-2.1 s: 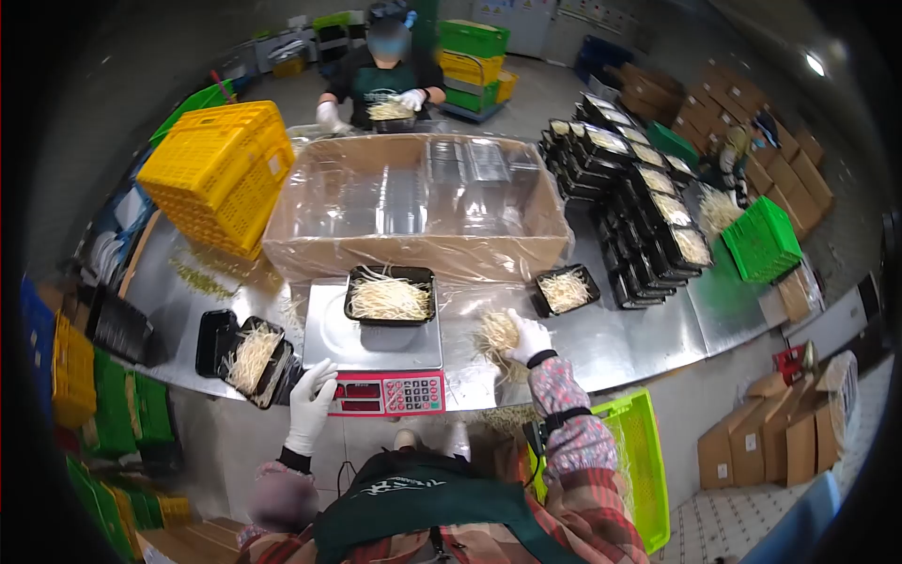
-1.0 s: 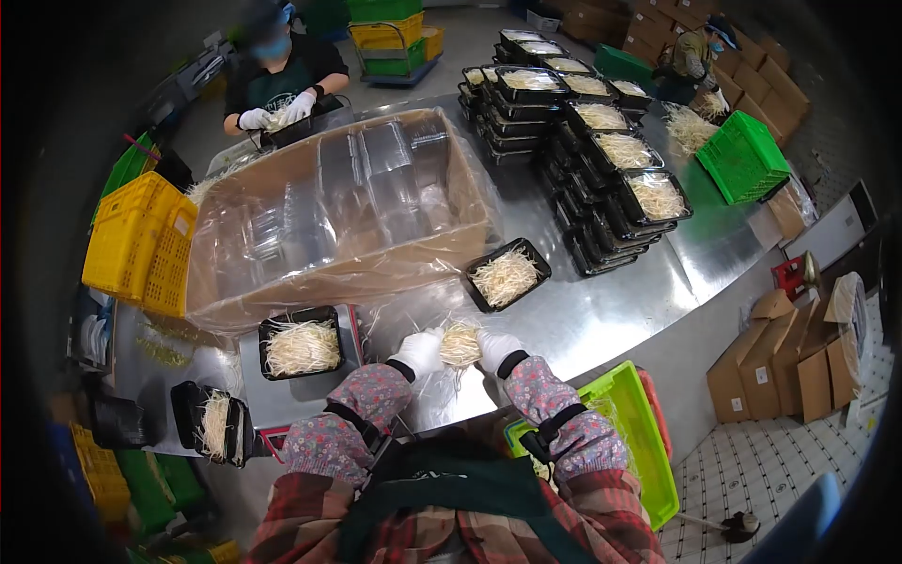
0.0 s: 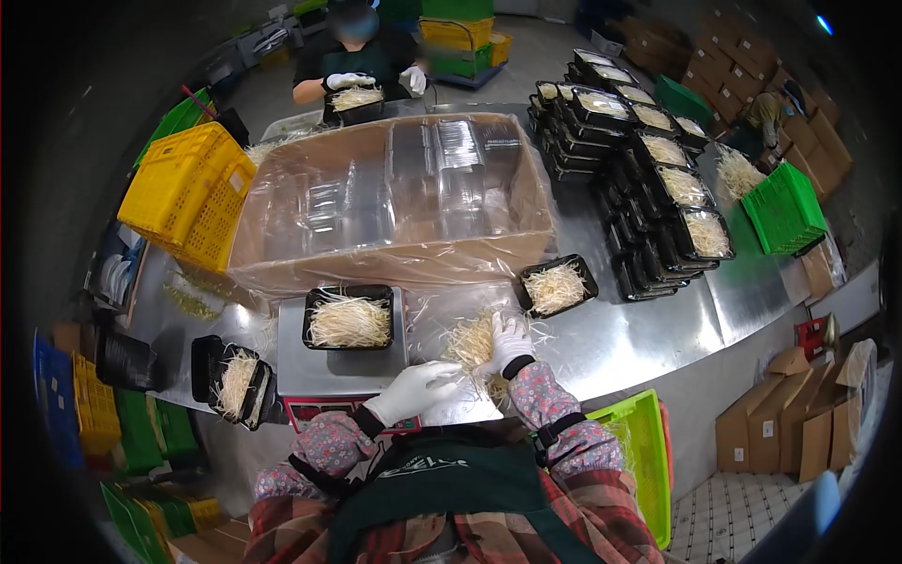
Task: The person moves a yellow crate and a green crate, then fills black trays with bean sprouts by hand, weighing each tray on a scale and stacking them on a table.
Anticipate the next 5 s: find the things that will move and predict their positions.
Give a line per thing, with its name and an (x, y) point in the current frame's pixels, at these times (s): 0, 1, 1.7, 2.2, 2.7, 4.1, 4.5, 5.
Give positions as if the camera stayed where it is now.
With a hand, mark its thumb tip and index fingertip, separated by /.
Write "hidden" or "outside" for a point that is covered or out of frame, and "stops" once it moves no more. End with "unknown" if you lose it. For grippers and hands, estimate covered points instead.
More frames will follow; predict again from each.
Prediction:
small pile of bean sprouts: (472, 344) (346, 398) stops
left hand: (451, 387)/(458, 367) (326, 327)/(317, 303) (342, 331)/(329, 302) (341, 329)/(339, 307) (288, 318)/(290, 293) (321, 332)/(298, 299) (337, 333)/(329, 308) (368, 341)/(359, 302)
right hand: (481, 368)/(505, 312) (461, 336)/(469, 301) (352, 351)/(340, 300) (402, 329)/(413, 319) (489, 342)/(498, 325) (406, 320)/(415, 276) (342, 353)/(333, 313) (343, 337)/(359, 288)

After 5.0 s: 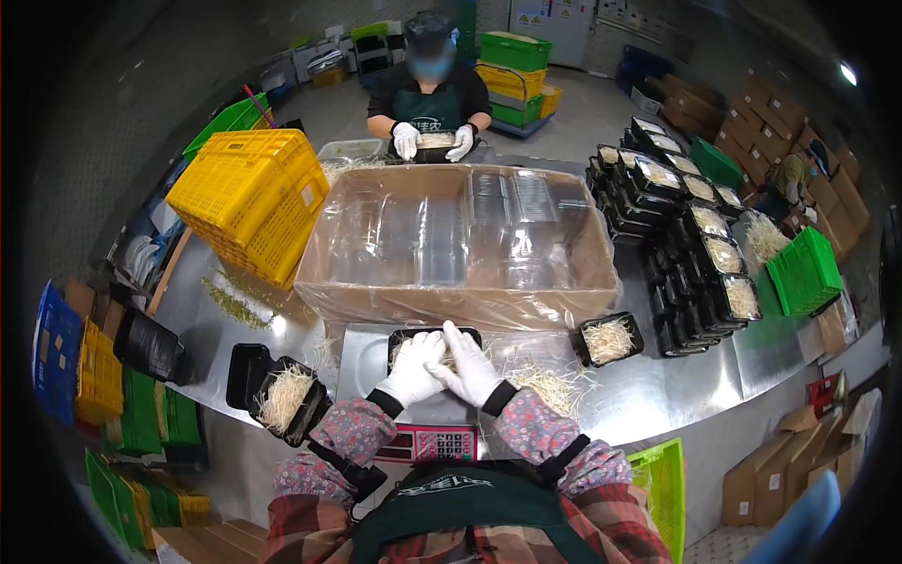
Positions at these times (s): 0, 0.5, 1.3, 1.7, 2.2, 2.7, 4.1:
clear plastic lid: hidden hidden (497, 232) (440, 371) (437, 355) (438, 358) (426, 354)
left hand: (451, 374)/(447, 337) (453, 377)/(438, 326) (322, 352)/(320, 330) (389, 383)/(386, 368) (394, 343)/(398, 340) (393, 346)/(396, 342) (415, 377)/(438, 391)
right hand: (432, 368)/(451, 324) (459, 283)/(471, 248) (502, 226)/(500, 213) (480, 377)/(478, 342) (465, 330)/(468, 331) (464, 330)/(468, 332) (382, 334)/(398, 331)

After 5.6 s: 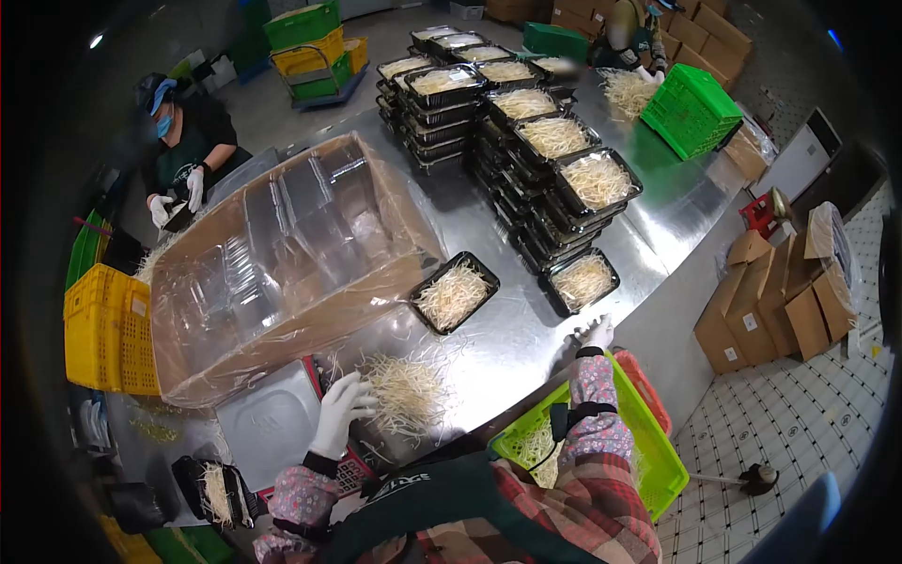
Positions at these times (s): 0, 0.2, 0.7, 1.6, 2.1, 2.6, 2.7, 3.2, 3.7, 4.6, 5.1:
handful of bean sprouts: hidden hidden hidden (582, 476) (587, 475) (574, 478) (576, 480) (597, 466) (611, 465) (611, 462) (587, 457)
left hand: (354, 385)/(360, 376) (372, 367)/(373, 355) (427, 428)/(431, 396) (566, 453)/(594, 451) (557, 449)/(580, 442) (562, 471)/(579, 473) (563, 469)/(577, 470) (571, 452)/(583, 450) (577, 465)/(606, 460) (591, 463)/(617, 454) (571, 459)/(566, 453)
right hand: (610, 313)/(602, 316) (626, 355)/(621, 356) (612, 498)/(618, 502) (578, 502)/(597, 489) (609, 498)/(619, 493) (571, 494)/(580, 477) (574, 494)/(582, 479) (611, 478)/(617, 469) (602, 479)/(634, 462) (609, 473)/(626, 460) (573, 471)/(605, 451)

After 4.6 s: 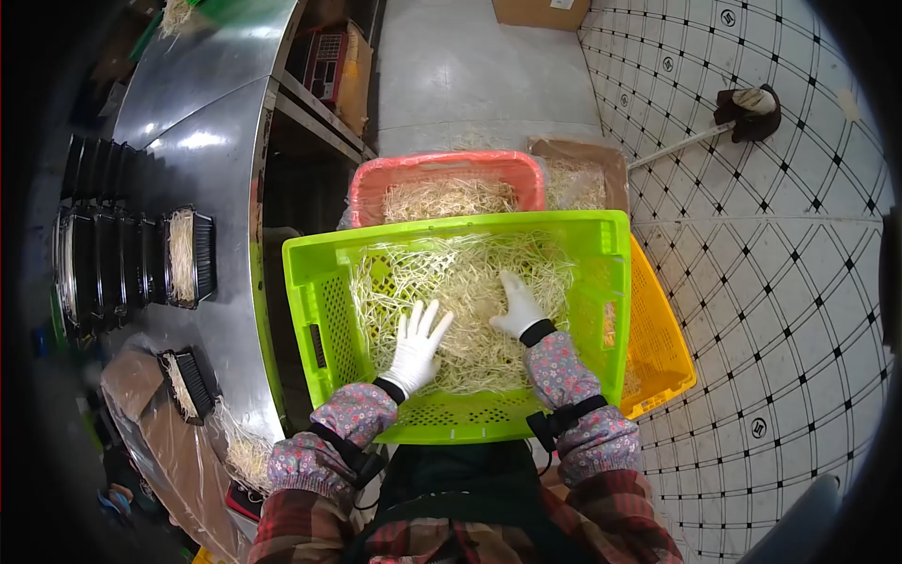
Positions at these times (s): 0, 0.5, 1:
handful of bean sprouts: (475, 306) (439, 330) (441, 317)
left hand: (431, 351)/(447, 314) (427, 349)/(426, 338) (343, 428)/(346, 408)
right hand: (492, 315)/(505, 271) (441, 360)/(448, 305) (443, 337)/(441, 306)

